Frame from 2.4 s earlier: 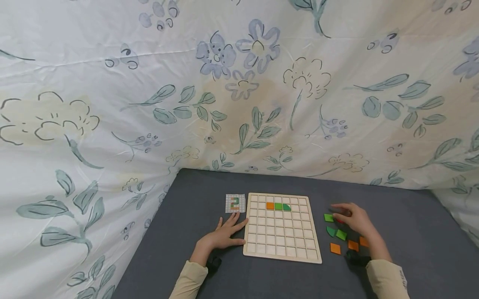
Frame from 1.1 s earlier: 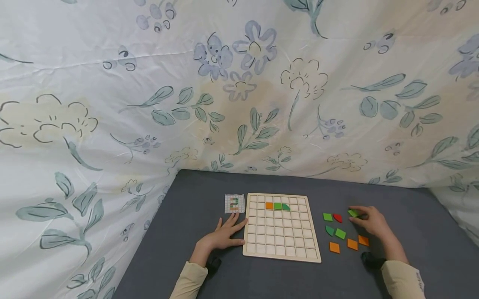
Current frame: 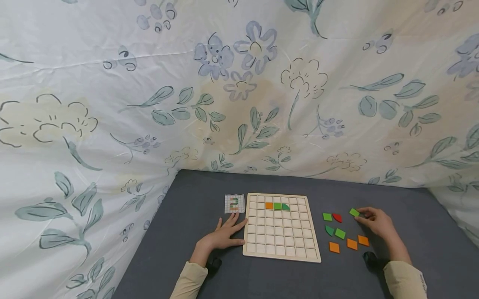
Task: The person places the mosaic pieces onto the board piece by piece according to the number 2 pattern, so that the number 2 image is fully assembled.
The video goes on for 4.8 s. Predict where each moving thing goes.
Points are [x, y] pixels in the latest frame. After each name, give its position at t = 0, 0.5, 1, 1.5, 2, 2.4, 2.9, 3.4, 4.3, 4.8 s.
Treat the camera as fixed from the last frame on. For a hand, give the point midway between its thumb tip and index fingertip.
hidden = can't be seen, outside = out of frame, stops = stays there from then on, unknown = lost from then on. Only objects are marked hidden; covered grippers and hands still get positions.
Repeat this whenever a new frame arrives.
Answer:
light green square tile: [354, 213] [354, 213] [350, 212] [340, 208] [329, 204] [322, 204] [312, 204] [303, 205] [292, 208] [289, 209]
right hand: [360, 216] [360, 215] [356, 215] [345, 210] [333, 206] [326, 206] [316, 205] [307, 206] [297, 209] [293, 211]

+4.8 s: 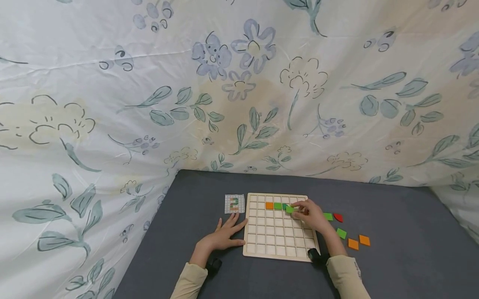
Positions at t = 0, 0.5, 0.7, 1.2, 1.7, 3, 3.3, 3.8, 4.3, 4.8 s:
right hand: [293, 212] [292, 214] [292, 214] [291, 215] [291, 215] [296, 214] [300, 213] [309, 213] [314, 216] [321, 219]

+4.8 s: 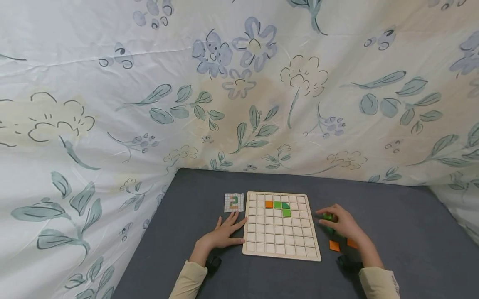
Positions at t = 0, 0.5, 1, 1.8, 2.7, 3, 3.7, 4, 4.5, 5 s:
dark green quarter-circle tile: hidden hidden [329, 227] [331, 228] [328, 226] [327, 225] [322, 221] [317, 220] [308, 220] [303, 219]
right hand: [320, 218] [324, 225] [328, 228] [333, 231] [332, 227] [331, 226] [326, 222] [321, 221] [312, 221] [306, 220]

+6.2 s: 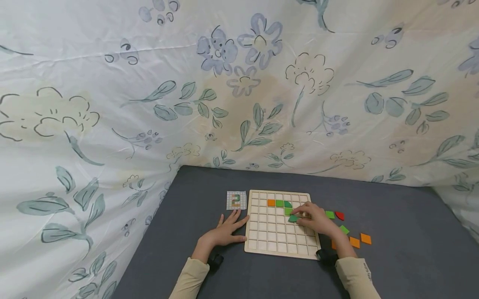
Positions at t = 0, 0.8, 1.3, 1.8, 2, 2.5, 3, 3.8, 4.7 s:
right hand: [296, 219] [293, 220] [294, 220] [295, 219] [295, 219] [294, 220] [295, 220] [298, 220] [316, 217]

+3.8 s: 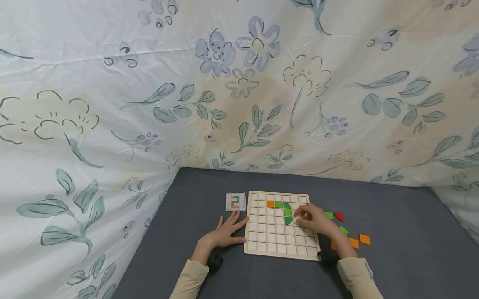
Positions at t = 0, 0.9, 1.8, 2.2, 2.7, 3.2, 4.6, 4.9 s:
light green square tile: [329, 215] [329, 215] [329, 215] [329, 216] [328, 215] [327, 214] [306, 211] [302, 211]
right hand: [297, 220] [315, 217] [330, 217] [333, 218] [334, 219] [332, 217] [311, 213] [306, 213]

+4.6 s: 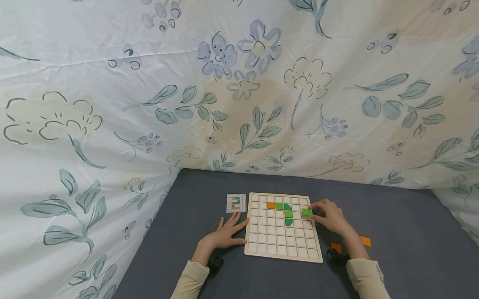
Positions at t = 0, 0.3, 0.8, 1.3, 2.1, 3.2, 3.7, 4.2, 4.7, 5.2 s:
light green square tile: [307, 213] [303, 213] [295, 214] [288, 216] [280, 221] stops
right hand: [311, 214] [307, 214] [299, 216] [291, 219] [283, 223] [283, 223] [290, 219] [303, 215] [314, 213] [324, 213]

